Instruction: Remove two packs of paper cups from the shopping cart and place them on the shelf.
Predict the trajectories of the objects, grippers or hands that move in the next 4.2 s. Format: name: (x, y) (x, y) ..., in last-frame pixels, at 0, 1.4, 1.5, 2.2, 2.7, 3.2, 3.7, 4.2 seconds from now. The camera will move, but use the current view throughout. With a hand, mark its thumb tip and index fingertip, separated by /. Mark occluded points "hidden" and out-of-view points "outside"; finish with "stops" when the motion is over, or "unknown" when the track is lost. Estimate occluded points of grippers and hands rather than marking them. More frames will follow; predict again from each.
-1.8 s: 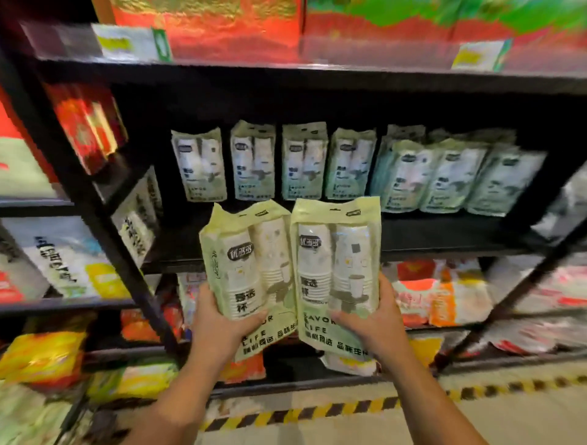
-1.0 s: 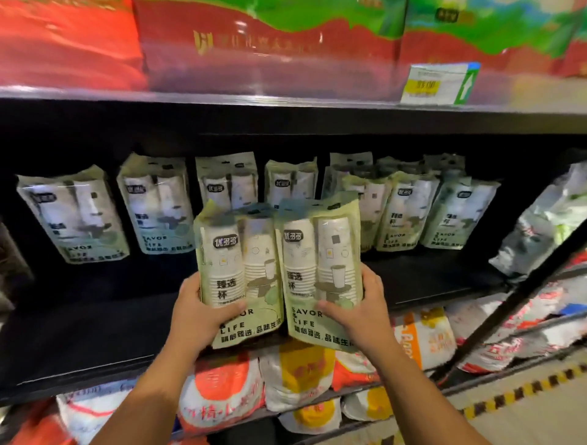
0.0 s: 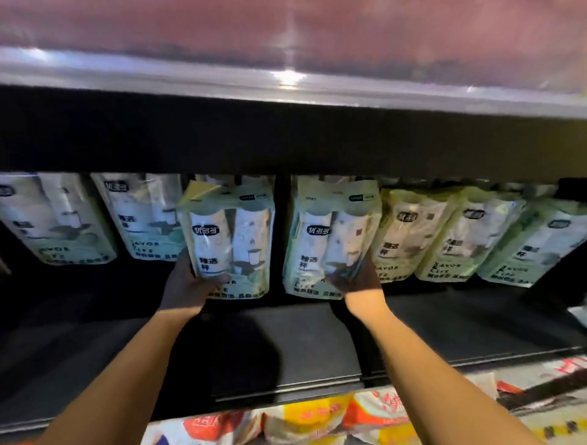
light green pack of paper cups: (330, 240) (325, 228) stops
left hand: (229, 281)/(216, 245) (205, 325)/(187, 310) (203, 339)/(188, 318) outside unknown
right hand: (323, 280)/(345, 251) (334, 323)/(342, 303) (335, 333)/(340, 310) outside outside unknown

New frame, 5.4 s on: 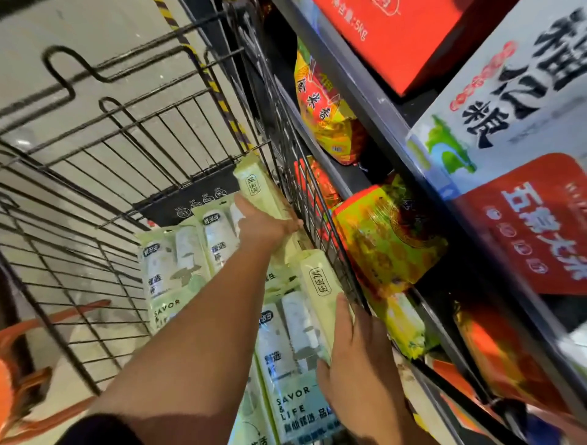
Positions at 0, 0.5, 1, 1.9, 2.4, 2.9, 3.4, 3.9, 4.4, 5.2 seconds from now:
light green pack of paper cups: (268, 204) (222, 228) outside hidden hidden hidden hidden hidden hidden hidden
light green pack of paper cups: (321, 298) (320, 296) (293, 366) hidden hidden hidden hidden outside outside outside
left hand: (301, 222)/(240, 198) (243, 252)/(192, 242) outside/(89, 443) unknown
right hand: (314, 390)/(346, 311) (306, 356)/(354, 287) outside unknown

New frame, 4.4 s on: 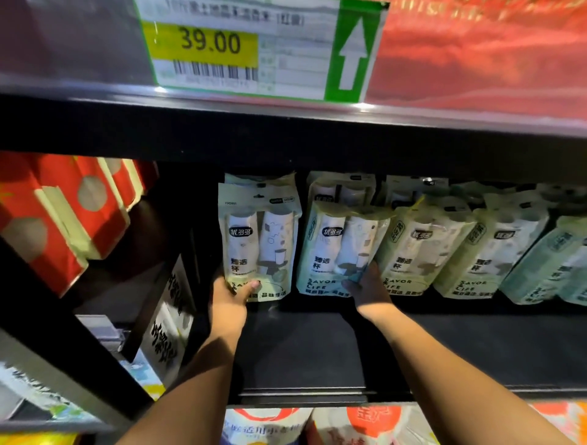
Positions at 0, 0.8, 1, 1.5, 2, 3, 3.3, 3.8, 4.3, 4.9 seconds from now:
light green pack of paper cups: (259, 243) (256, 231) stops
left hand: (257, 282)/(244, 278) (254, 331)/(230, 312) (266, 374)/(244, 347) outside outside unknown
right hand: (344, 284)/(359, 269) (363, 346)/(364, 324) (386, 379)/(382, 349) outside outside outside outside outside outside outside

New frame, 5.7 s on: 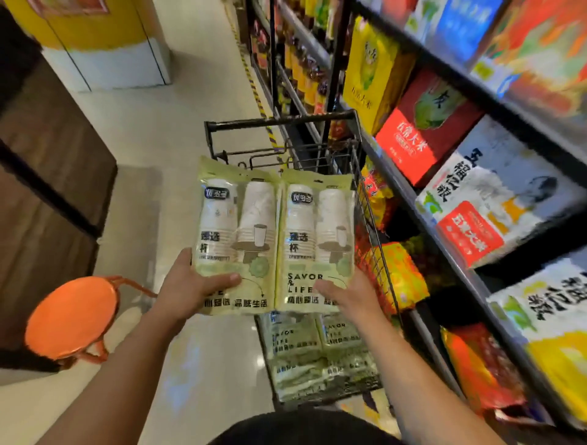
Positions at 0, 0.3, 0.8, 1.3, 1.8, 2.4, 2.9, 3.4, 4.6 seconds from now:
light green pack of paper cups: (237, 239) (213, 290) (408, 389) outside outside outside outside outside outside
light green pack of paper cups: (316, 241) (320, 306) outside hidden hidden outside outside outside outside
left hand: (243, 285)/(226, 259) (211, 355)/(200, 307) outside/(365, 365) outside outside outside outside outside outside
right hand: (310, 280)/(326, 259) (316, 349)/(331, 323) outside outside unknown

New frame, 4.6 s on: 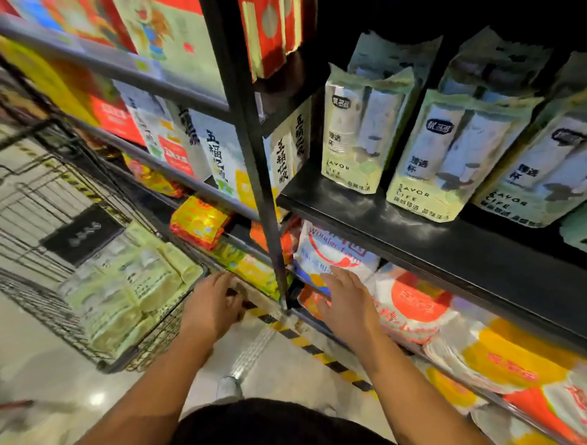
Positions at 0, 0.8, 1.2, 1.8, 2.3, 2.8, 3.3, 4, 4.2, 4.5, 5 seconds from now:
light green pack of paper cups: (108, 317) (108, 317) (108, 317) (108, 317) (114, 308) (106, 294) (47, 289) (37, 252) (79, 241) (199, 263) (516, 434)
light green pack of paper cups: (151, 277) (151, 277) (151, 277) (151, 277) (151, 277) (145, 271) (117, 262) (118, 236) (163, 238) (281, 277) outside
left hand: (239, 296)/(232, 281) (42, 326)/(35, 314) (72, 312)/(67, 303) (108, 297)/(86, 304) (117, 291)/(74, 324) (112, 285)/(86, 299) (55, 292)/(27, 302) (55, 269)/(26, 254) (95, 261)/(67, 239) (209, 287)/(191, 251) outside/(482, 387)
right hand: (318, 303)/(322, 278) (116, 278)/(118, 254) (129, 275)/(130, 259) (134, 276)/(148, 255) (135, 276)/(165, 262) (131, 276)/(152, 252) (93, 271)/(125, 255) (100, 253)/(116, 230) (142, 254)/(158, 233) (259, 301)/(284, 276) outside

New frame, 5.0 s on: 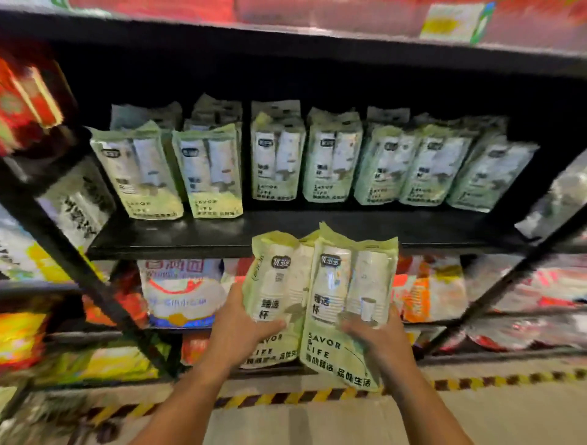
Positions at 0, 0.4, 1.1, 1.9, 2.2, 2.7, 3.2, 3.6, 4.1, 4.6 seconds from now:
light green pack of paper cups: (278, 298) (303, 255) (280, 188) (276, 174) (277, 173) (281, 173) (281, 173) (281, 173) hidden hidden
light green pack of paper cups: (349, 307) (374, 267) (344, 200) (342, 188) (339, 187) (336, 184) (336, 184) (336, 184) hidden hidden
left hand: (288, 326)/(260, 288) (309, 284)/(280, 243) (287, 215)/(265, 192) (274, 205)/(262, 194) (274, 199)/(260, 196) (275, 213)/(253, 202) (285, 278)/(270, 269) (210, 349)/(187, 338) outside outside
right hand: (336, 325)/(355, 298) (363, 288)/(389, 256) (332, 213)/(354, 193) (344, 201)/(348, 200) (345, 202)/(353, 193) (356, 215)/(365, 203) (330, 249)/(325, 244) (270, 287)/(260, 271) (93, 406)/(80, 382) outside

